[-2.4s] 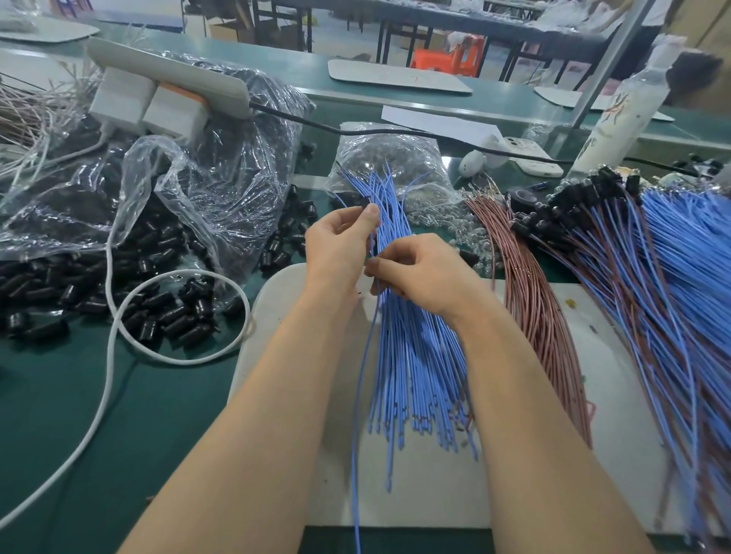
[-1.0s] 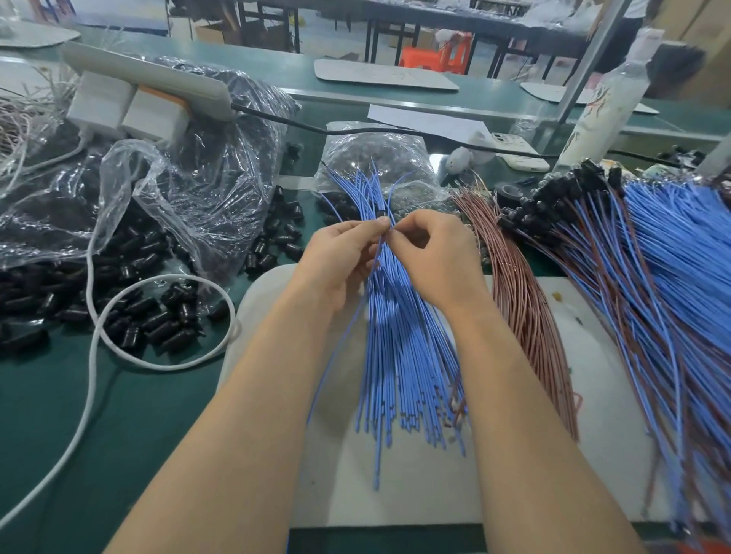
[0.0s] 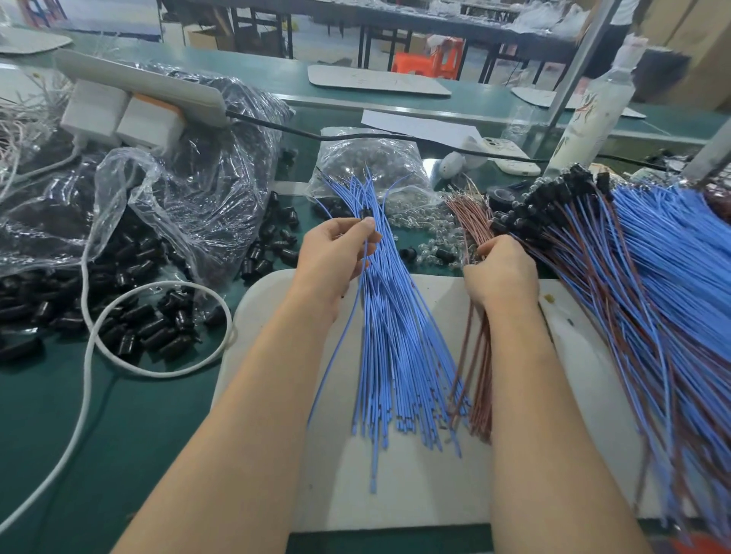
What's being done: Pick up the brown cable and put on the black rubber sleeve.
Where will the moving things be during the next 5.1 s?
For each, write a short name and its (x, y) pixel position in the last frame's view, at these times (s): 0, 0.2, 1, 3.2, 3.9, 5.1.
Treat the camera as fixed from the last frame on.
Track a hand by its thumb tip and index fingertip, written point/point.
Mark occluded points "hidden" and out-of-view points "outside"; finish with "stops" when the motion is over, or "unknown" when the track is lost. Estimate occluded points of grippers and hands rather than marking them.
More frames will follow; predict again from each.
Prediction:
black rubber sleeve: (367, 214) (384, 211) (389, 233) (358, 204) (374, 210) (389, 207)
brown cable: (468, 326) (472, 300) (528, 186) (351, 390) (359, 376) (347, 373)
left hand: (370, 221)/(371, 225) (387, 221)/(389, 222) (393, 239)/(391, 237) (361, 212)/(362, 213) (373, 218)/(377, 219) (383, 219)/(395, 206)
right hand: (477, 268)/(484, 250) (487, 228)/(477, 216) (486, 195)/(471, 201) (359, 227)/(362, 233) (376, 244)/(372, 253) (384, 241)/(374, 250)

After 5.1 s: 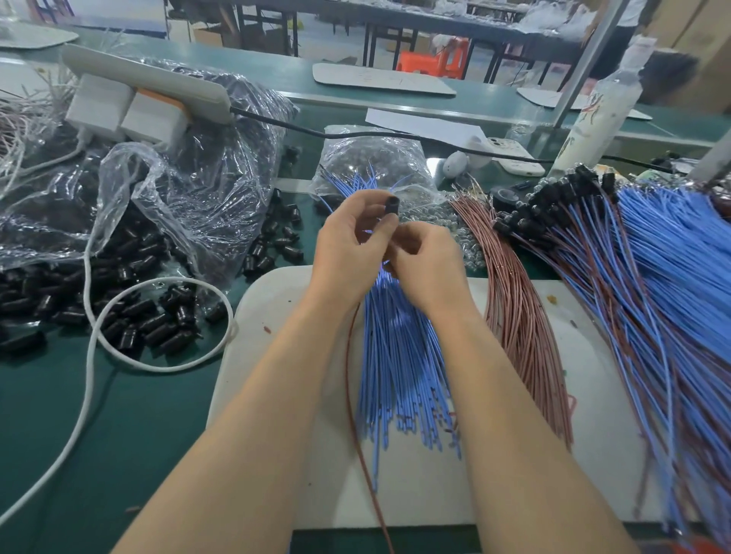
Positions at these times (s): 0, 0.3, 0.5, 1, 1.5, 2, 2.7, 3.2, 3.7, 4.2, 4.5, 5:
black rubber sleeve: (392, 206) (409, 223) (409, 229) (387, 216) (385, 218) (388, 220) (387, 223) (386, 226) (378, 223) (378, 227) (385, 229) (392, 239)
brown cable: (347, 371) (351, 371) (349, 370) (345, 365) (339, 368) (340, 377) (333, 399) (332, 404) (331, 412) (332, 420) (330, 424) (325, 435)
blue cable: hidden hidden hidden hidden (300, 295) (296, 299) (284, 311) (298, 305) (290, 304) (282, 307) (282, 308) (276, 314)
tiny clear bulb with metal leads: hidden hidden hidden hidden hidden (419, 219) (410, 219) (404, 219) (393, 215) (390, 220) (399, 221) (404, 231)
left hand: (386, 217)/(398, 204) (410, 228)/(422, 219) (398, 235)/(416, 222) (384, 226)/(401, 209) (381, 227)/(397, 210) (381, 228)/(398, 211) (381, 245)/(382, 247) (384, 227)/(387, 232) (377, 220)/(377, 230) (372, 220)/(370, 236) (380, 223)/(380, 231) (391, 241)/(390, 229)
right hand: (387, 239)/(376, 248) (407, 238)/(395, 243) (407, 242)/(394, 235) (466, 240)/(457, 223) (441, 258)/(434, 244) (424, 216)/(423, 203) (377, 224)/(392, 235) (419, 205)/(420, 204) (399, 212)/(398, 208) (395, 215)/(392, 217) (407, 214)/(404, 217) (408, 223)/(406, 227)

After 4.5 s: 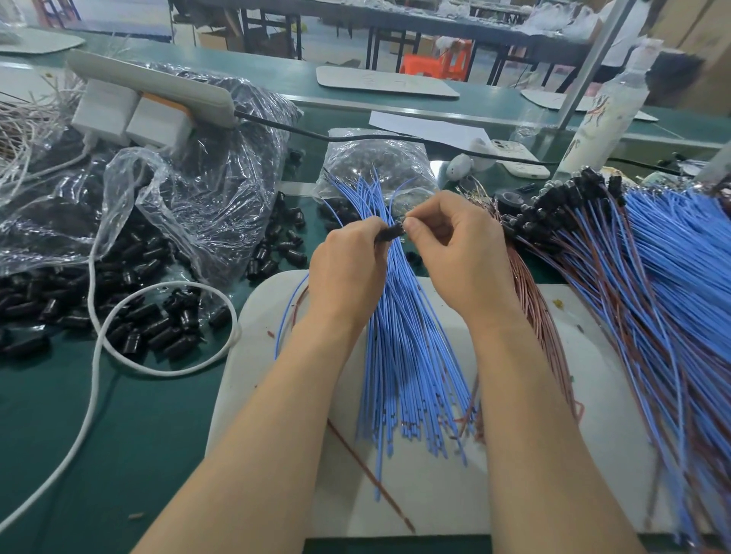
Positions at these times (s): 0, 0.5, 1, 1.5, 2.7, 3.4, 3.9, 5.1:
black rubber sleeve: (389, 233) (396, 243) (398, 248) (380, 236) (377, 224) (380, 228) (387, 231) (386, 219)
brown cable: (333, 430) (328, 440) (315, 486) (320, 485) (319, 472) (322, 458) (322, 480) (316, 489)
tiny clear bulb with metal leads: (403, 225) (408, 235) (413, 245) hidden hidden (394, 223) hidden hidden
left hand: (384, 227)/(384, 235) (395, 245)/(394, 232) (400, 252)/(405, 244) (374, 238)/(379, 232) (372, 235)/(381, 220) (370, 235)/(386, 221) (375, 241)/(391, 226) (384, 237)/(388, 208)
right hand: (411, 218)/(408, 221) (412, 227)/(410, 231) (418, 239)/(418, 238) (416, 218)/(413, 217) (448, 217)/(444, 216) (402, 221)/(396, 213) (404, 223)/(398, 220) (389, 226)/(393, 216)

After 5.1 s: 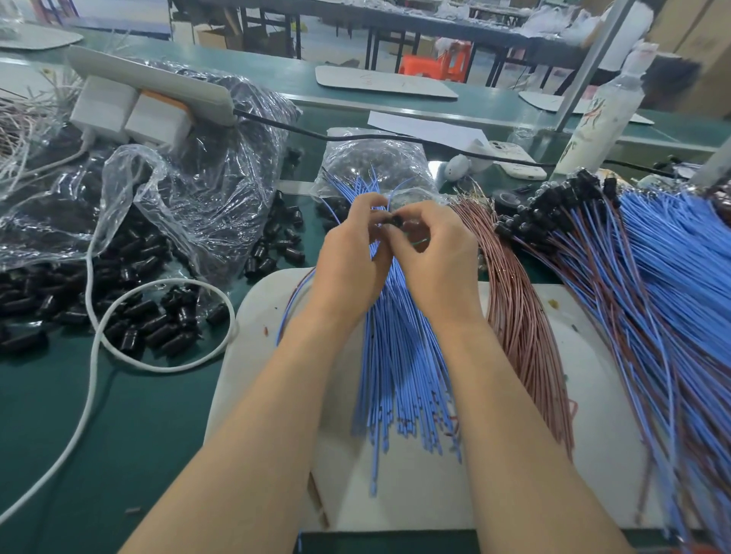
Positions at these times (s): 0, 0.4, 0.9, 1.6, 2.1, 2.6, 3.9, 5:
black rubber sleeve: (384, 218) (377, 231) (379, 236) (377, 236) (378, 238) (392, 249) (376, 232) (379, 231)
brown cable: (313, 485) (285, 297) (288, 295) (286, 294) (275, 302) (268, 305) (269, 309) (270, 311)
blue cable: (287, 308) (281, 312) (283, 309) (279, 312) (272, 319) (259, 316) stops
tiny clear bulb with metal leads: hidden hidden (392, 231) (388, 229) (399, 237) (408, 245) hidden hidden
left hand: (382, 236)/(386, 207) (364, 239)/(380, 234) (371, 236)/(379, 244) (370, 229)/(377, 232) (367, 230)/(370, 237) (396, 250)/(397, 243) (378, 235)/(378, 228) (381, 234)/(381, 227)
right hand: (387, 225)/(391, 215) (374, 235)/(378, 225) (405, 220)/(389, 211) (394, 228)/(387, 219) (391, 228)/(390, 230) (411, 241)/(409, 241) (454, 247)/(443, 219) (478, 250)/(457, 227)

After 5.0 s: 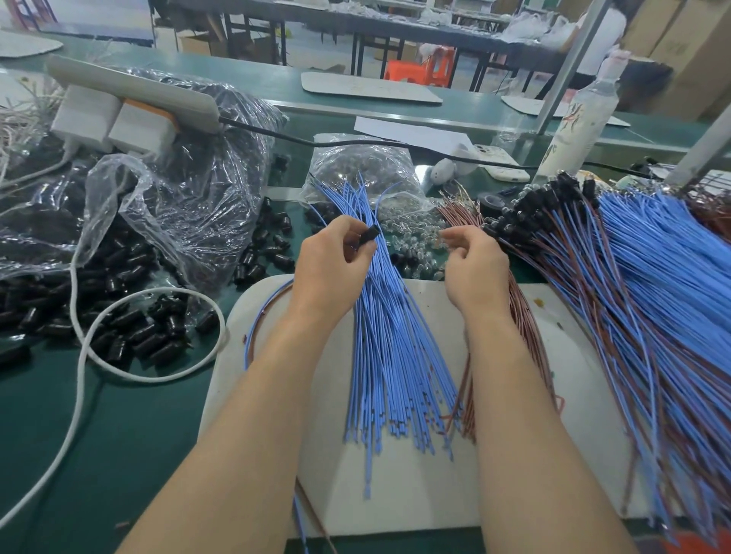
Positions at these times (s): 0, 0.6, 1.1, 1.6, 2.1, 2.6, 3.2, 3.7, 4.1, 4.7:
brown cable: (262, 318) (261, 318) (261, 321) (262, 323) (262, 323) (304, 496) (274, 311) stops
blue cable: (254, 320) (253, 323) (253, 325) (254, 325) (254, 326) (275, 313) (264, 313) stops
right hand: (465, 252)/(445, 229) (462, 258)/(440, 240) (424, 268)/(421, 256) (420, 260)/(416, 255) (446, 234)/(437, 225) (408, 224)/(408, 225) (438, 249)/(430, 243) (428, 273)/(426, 270) (419, 242)/(421, 235) (372, 243)/(375, 231)

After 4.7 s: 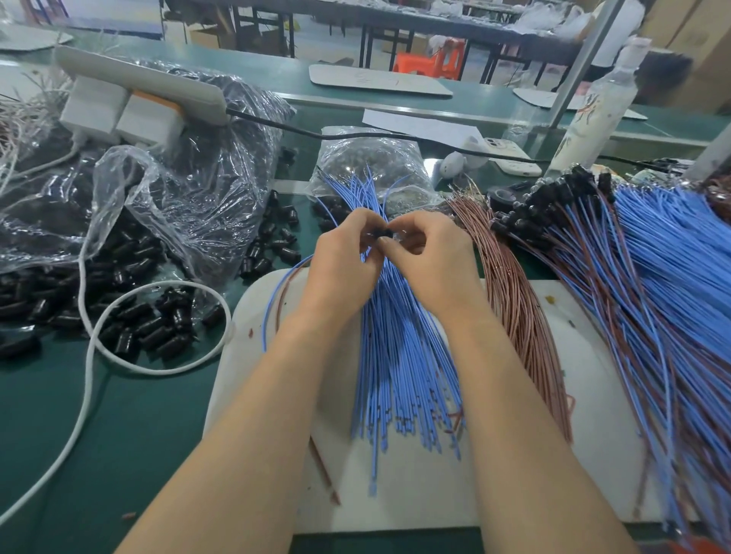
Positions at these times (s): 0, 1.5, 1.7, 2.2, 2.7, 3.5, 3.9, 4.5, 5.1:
black rubber sleeve: (383, 233) (369, 232) (368, 236) (370, 240) (396, 245) (382, 239) (373, 229) (379, 231) (391, 237)
brown cable: (279, 306) (271, 310) (266, 310) (261, 312) (310, 520) (305, 510) (323, 431) (322, 428) (306, 518)
blue cable: (268, 308) (263, 310) (258, 310) (253, 312) (245, 314) (250, 315) (278, 306) (275, 308) (253, 312)
tiny clear bulb with metal leads: hidden (381, 228) (379, 230) (395, 235) (409, 240) (407, 228) (395, 227) (391, 223) (405, 228)
left hand: (376, 246)/(389, 230) (363, 234)/(368, 236) (358, 233)/(363, 237) (358, 240)/(361, 242) (394, 251)/(396, 246) (385, 245)/(386, 234) (371, 237)/(380, 221) (375, 235)/(390, 222) (393, 242)/(399, 227)
right hand: (380, 237)/(384, 225) (391, 230)/(379, 221) (389, 230)/(383, 228) (394, 234)/(383, 233) (412, 243)/(409, 235) (411, 225)/(406, 219) (399, 228)/(401, 221) (401, 220)/(392, 211) (412, 228)/(404, 220)

